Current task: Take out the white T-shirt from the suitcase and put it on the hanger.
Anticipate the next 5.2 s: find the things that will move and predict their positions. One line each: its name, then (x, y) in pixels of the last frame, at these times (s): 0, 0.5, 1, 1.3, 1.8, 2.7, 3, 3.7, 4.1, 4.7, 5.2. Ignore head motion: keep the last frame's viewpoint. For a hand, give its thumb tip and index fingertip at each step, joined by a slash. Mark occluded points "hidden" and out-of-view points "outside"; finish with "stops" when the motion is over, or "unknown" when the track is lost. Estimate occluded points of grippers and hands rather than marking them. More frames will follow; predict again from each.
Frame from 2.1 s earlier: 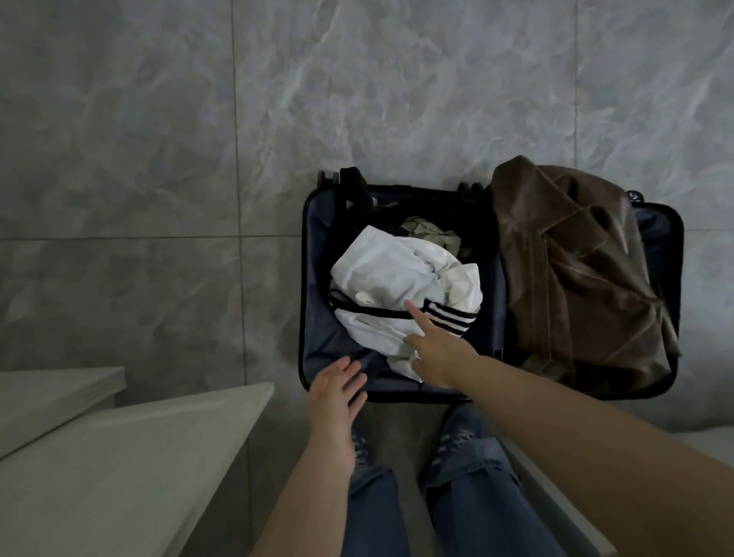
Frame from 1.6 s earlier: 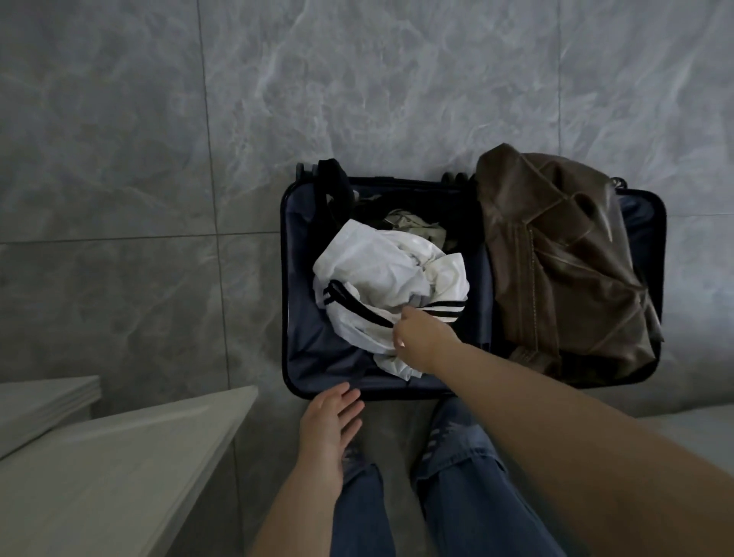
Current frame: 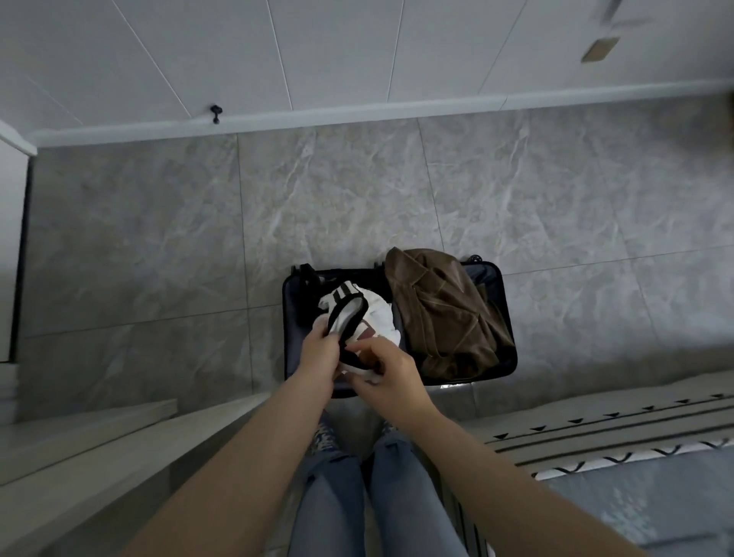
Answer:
white T-shirt with black trim and red lettering: (358, 325) (365, 351) (479, 465) outside outside outside outside outside outside outside outside
left hand: (341, 332)/(352, 320) (368, 314)/(383, 301) (412, 351)/(447, 353) (516, 396)/(532, 392) unknown
right hand: (350, 375)/(349, 350) (399, 336)/(428, 284) (701, 473)/(686, 468) unknown

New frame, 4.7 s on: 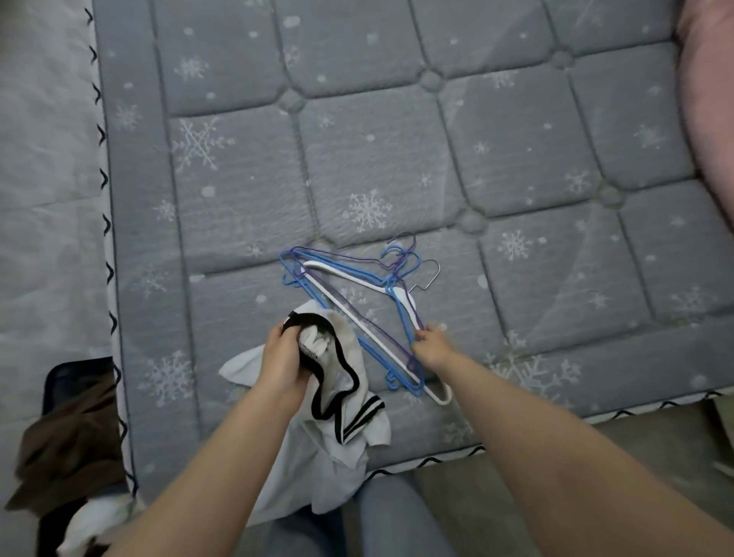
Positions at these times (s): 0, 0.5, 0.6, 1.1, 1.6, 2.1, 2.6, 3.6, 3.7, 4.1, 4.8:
white T-shirt with black trim and red lettering: (323, 425) (319, 416) (320, 417) (308, 432) (252, 494) (210, 540) (113, 540) outside (83, 552) outside outside
purple wire hanger: (367, 293) (367, 290) (368, 289) (365, 293) (350, 327) (283, 340) (91, 440) outside outside outside outside
left hand: (308, 324)/(309, 313) (302, 322)/(305, 314) (303, 325)/(309, 317) (282, 344)/(290, 331) (206, 378)/(218, 366) (100, 365)/(91, 377) outside outside outside outside outside
right hand: (418, 348)/(417, 343) (418, 334)/(415, 326) (414, 331)/(415, 322) (401, 315)/(402, 308) (390, 345)/(375, 343) (320, 389)/(299, 378) (182, 529)/(138, 517) outside outside outside (88, 502)/(32, 506)

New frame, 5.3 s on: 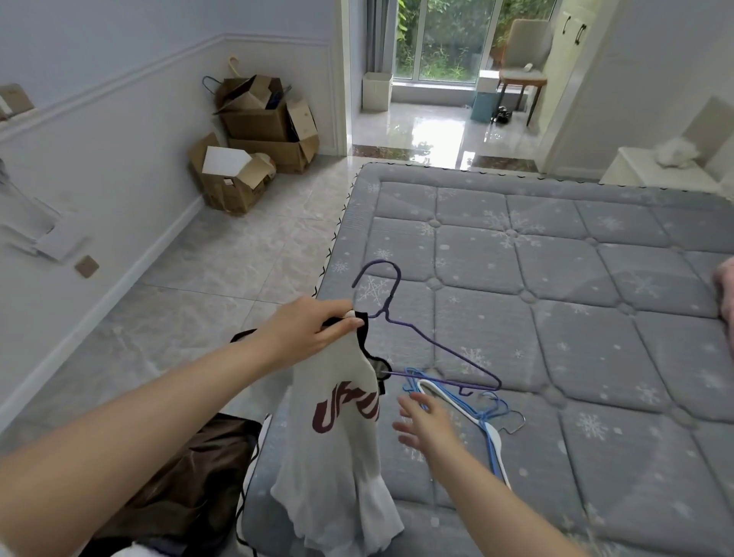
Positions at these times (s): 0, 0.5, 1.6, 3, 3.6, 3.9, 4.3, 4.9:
white T-shirt with black trim and red lettering: (335, 436) (348, 426) (391, 426) (398, 413) outside hidden hidden hidden
purple wire hanger: (388, 339) (379, 329) (426, 331) (396, 260) (229, 549) hidden hidden hidden
left hand: (359, 318)/(330, 327) (348, 307)/(315, 320) (394, 326)/(362, 332) (310, 279)/(282, 294) outside unknown
right hand: (398, 397)/(407, 397) (410, 378)/(412, 371) (449, 330)/(439, 337) (464, 273)/(440, 256) (330, 426)/(330, 412) outside unknown

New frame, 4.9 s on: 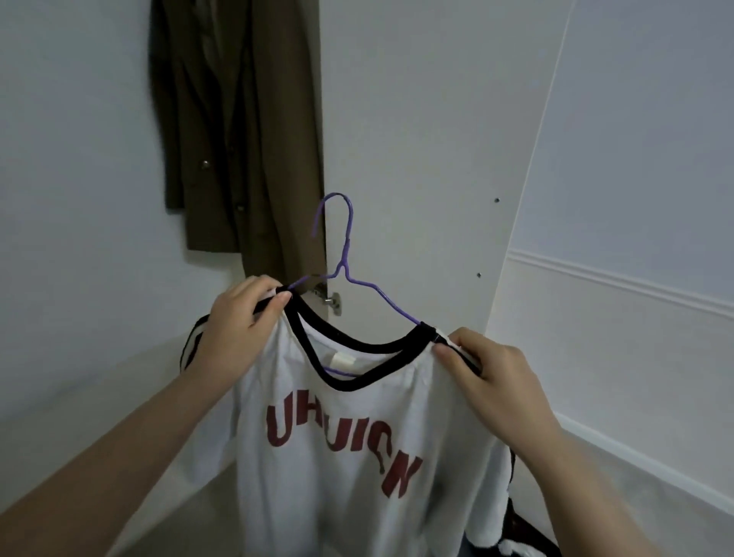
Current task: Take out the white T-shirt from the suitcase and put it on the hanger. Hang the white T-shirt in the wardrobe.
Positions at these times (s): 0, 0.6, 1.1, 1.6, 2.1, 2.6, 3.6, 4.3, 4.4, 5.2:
white T-shirt with black trim and red lettering: (350, 459) (298, 319) (171, 201) (104, 98) (146, 53) (156, 70) (190, 133) (190, 133) (190, 133) hidden
purple wire hanger: (342, 293) (262, 181) (137, 18) outside outside outside outside hidden hidden hidden
left hand: (285, 290)/(281, 303) (196, 225)/(170, 188) (150, 169)/(116, 116) (96, 68)/outside (92, 34)/outside (100, 59)/(105, 17) (210, 213)/(213, 184) (287, 282)/(294, 272) (303, 290)/(311, 283) (505, 468)/(529, 463)
right hand: (439, 345)/(459, 370) (358, 217)/(367, 238) (250, 85)/(257, 118) outside outside outside (240, 180)/(233, 178) (310, 279)/(309, 272) (327, 289)/(328, 282) (590, 518)/(590, 504)

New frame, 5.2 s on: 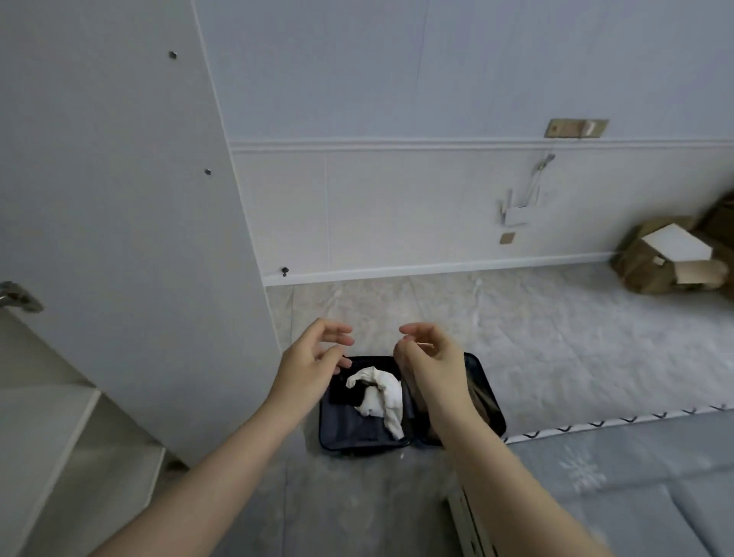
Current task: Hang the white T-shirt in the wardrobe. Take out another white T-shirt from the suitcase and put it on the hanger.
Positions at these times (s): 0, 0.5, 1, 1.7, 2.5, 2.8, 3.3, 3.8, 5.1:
plain white T-shirt with small print: (381, 396) (381, 396) (381, 396) (381, 396) (381, 380) (382, 373) (387, 340) (410, 300) (512, 314)
left hand: (335, 351)/(350, 334) (409, 340)/(421, 330) (383, 294)/(388, 289) (364, 332)/(369, 327) (358, 390)/(363, 386) (369, 372)/(369, 375) (374, 349)/(371, 340) (381, 287)/(382, 290) (600, 292)/(648, 289)
right hand: (402, 342)/(399, 333) (496, 368)/(494, 360) (447, 315)/(442, 310) (403, 367)/(407, 363) (391, 379)/(391, 383) (381, 369)/(388, 366) (390, 326)/(389, 326) (434, 291)/(430, 297) (599, 306)/(601, 290)

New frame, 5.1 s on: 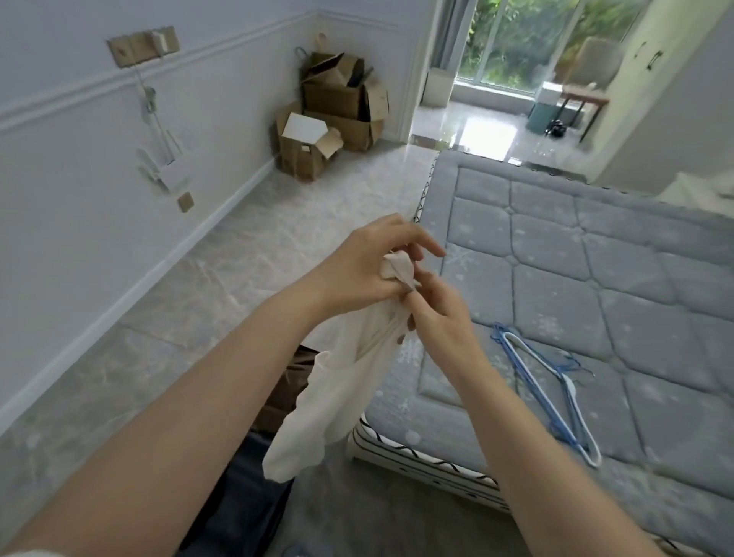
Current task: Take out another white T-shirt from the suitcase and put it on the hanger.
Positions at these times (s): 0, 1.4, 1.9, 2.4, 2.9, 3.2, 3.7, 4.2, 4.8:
plain white T-shirt with small print: (342, 373) outside (632, 323) (549, 324) (564, 332) (557, 334) (527, 351) (558, 332) (547, 325)
blue hanger: (541, 381) (541, 381) (541, 381) (541, 381) (541, 381) (541, 381) (535, 373) (545, 351) (550, 319)
left hand: (399, 283)/(436, 256) (580, 292)/(598, 274) (537, 252)/(555, 234) (514, 272)/(517, 273) (530, 307)/(528, 305) (530, 330)/(534, 326) (517, 360)/(520, 358) (517, 320)/(522, 326) (495, 268)/(496, 276)
right hand: (401, 292)/(389, 273) outside (683, 370)/(691, 357) (575, 368)/(572, 371) (587, 383)/(575, 375) (576, 401)/(571, 396) (576, 404)/(576, 402) (567, 375)/(569, 371) (577, 337)/(573, 342)

